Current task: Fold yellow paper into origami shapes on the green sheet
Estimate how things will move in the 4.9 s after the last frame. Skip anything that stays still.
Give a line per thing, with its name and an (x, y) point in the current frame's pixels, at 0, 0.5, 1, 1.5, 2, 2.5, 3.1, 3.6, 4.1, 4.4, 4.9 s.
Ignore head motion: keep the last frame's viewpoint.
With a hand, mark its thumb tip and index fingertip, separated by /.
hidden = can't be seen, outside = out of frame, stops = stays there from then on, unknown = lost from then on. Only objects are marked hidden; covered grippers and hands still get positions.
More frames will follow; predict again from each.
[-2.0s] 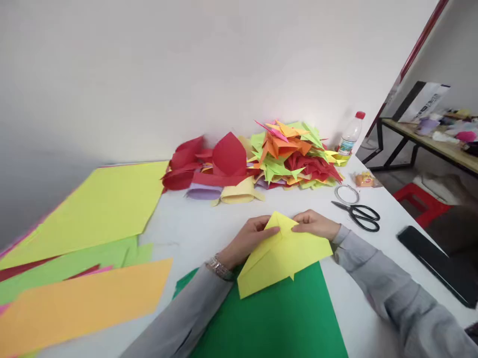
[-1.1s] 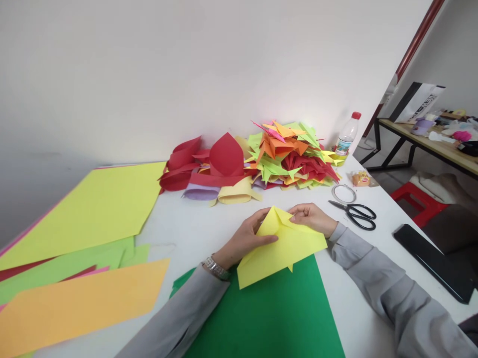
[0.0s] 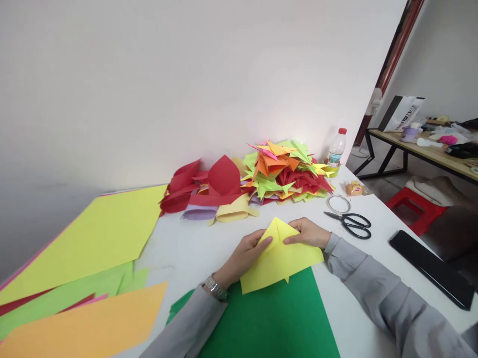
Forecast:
folded yellow origami paper: (281, 255) (280, 283) (281, 301) (280, 302) (281, 296) (283, 299) (287, 299) stops
left hand: (276, 239)/(278, 237) (268, 251)/(270, 234) (269, 274)/(279, 259) (266, 275)/(277, 255) (273, 278)/(279, 253) (272, 278)/(278, 257) (280, 287)/(287, 264) (279, 287)/(286, 264) (281, 288)/(287, 258) stops
right hand: (283, 243)/(282, 240) (284, 253)/(278, 250) (282, 267)/(277, 263) (284, 262)/(284, 264) (290, 254)/(287, 257) (285, 277)/(286, 265) (291, 257)/(296, 266) (295, 278)/(303, 273) (294, 304)/(293, 268) (296, 292)/(296, 268) (297, 282)/(297, 270)

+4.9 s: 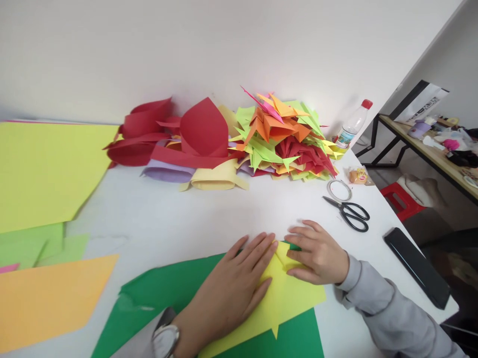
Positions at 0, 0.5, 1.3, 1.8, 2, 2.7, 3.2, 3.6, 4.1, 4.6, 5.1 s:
folded yellow origami paper: (276, 289) (277, 288) (278, 288) (278, 288) (278, 289) (284, 284) stops
left hand: (270, 277)/(279, 246) (272, 278)/(281, 246) (270, 277)/(278, 249) (273, 280)/(281, 250) (273, 281)/(284, 251) (284, 287)/(288, 249) stops
right hand: (287, 274)/(288, 258) (291, 270)/(292, 262) (285, 272)/(283, 256) (293, 262)/(292, 259) (293, 265)/(294, 259) (291, 270)/(294, 261) (291, 271)/(296, 263) (290, 271)/(296, 263) (289, 259)/(285, 248) (289, 248)/(293, 247) (286, 248)/(287, 245)

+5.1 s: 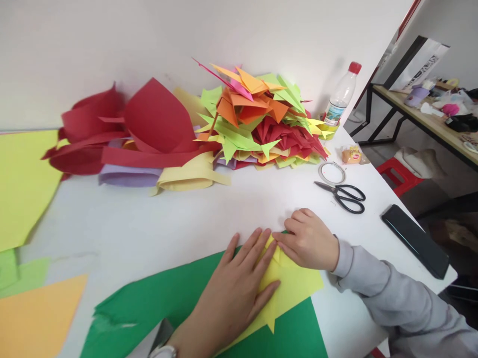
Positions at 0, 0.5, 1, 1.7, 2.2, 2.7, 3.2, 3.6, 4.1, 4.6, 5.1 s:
folded yellow origami paper: (275, 275) (275, 276) (273, 284) (273, 281) (270, 285) (268, 289) (267, 288) (265, 288) (267, 290) (268, 288) (271, 287)
left hand: (278, 282)/(279, 244) (278, 282)/(279, 244) (275, 299)/(288, 257) (271, 291)/(279, 253) (269, 291)/(281, 256) (272, 296)/(271, 262) (274, 299)/(272, 264) (274, 296)/(280, 256) (276, 302)/(270, 262) (275, 302)/(273, 263) (276, 302)/(281, 262)
right hand: (276, 242)/(278, 238) (282, 239)/(289, 244) (282, 239)/(289, 244) (282, 243)/(282, 242) (272, 254)/(269, 245) (259, 252)/(268, 256) (269, 261)/(285, 271) (261, 243)/(255, 239) (260, 257)/(268, 259) (273, 265)/(287, 273) (278, 239)/(291, 249)

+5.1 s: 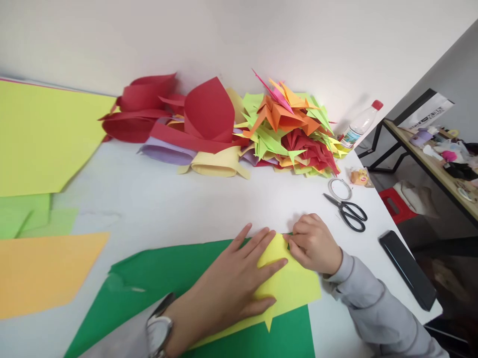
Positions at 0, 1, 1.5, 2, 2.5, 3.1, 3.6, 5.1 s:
folded yellow origami paper: (273, 282) (276, 282) (271, 283) (273, 236) (264, 224) (271, 225) (276, 231) (279, 231)
left hand: (276, 298)/(286, 261) (272, 292)/(290, 259) (253, 260)/(270, 249) (257, 242)/(258, 222) (245, 254)/(254, 234) (252, 256)/(263, 246) (250, 260)/(264, 255) (232, 266)/(263, 245)
right hand: (288, 239)/(296, 252) (284, 250)/(282, 240) (280, 258)/(274, 246) (272, 282)/(269, 262) (282, 255)/(275, 240) (264, 268)/(267, 251) (260, 284)/(253, 271) (260, 278)/(275, 278)

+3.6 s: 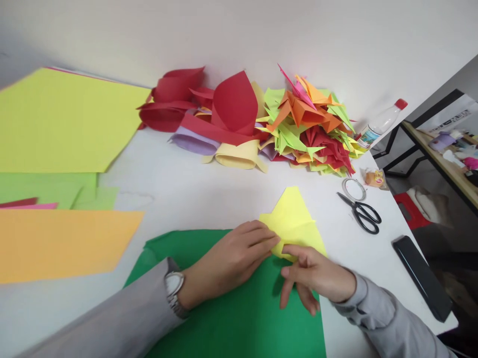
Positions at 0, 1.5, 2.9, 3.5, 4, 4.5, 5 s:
left hand: (268, 249)/(280, 246) (250, 253)/(279, 237) (254, 253)/(280, 239) (267, 260)/(279, 234) (277, 279)/(289, 242) (276, 283)/(289, 245) (275, 284)/(286, 250)
right hand: (278, 273)/(268, 261) (277, 267)/(289, 269) (302, 250)/(290, 230) (293, 249)/(286, 238) (294, 246)/(286, 250) (295, 243)/(285, 248) (294, 248)/(284, 243)

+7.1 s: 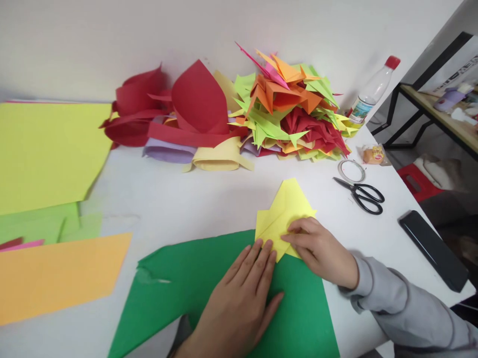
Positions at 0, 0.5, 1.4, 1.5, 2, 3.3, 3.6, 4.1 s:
left hand: (281, 293)/(280, 255) (282, 290)/(284, 252) (285, 293)/(282, 254) (285, 295)/(284, 254) (287, 294)/(283, 254) (282, 289)/(270, 253) (279, 291)/(272, 262) (270, 278)/(273, 262)
right hand: (294, 242)/(277, 242) (297, 247)/(278, 250) (298, 251)/(283, 248) (301, 251)/(289, 249) (287, 251)/(288, 250) (287, 250)/(290, 252) (287, 250)/(289, 252) (277, 268)/(277, 252)

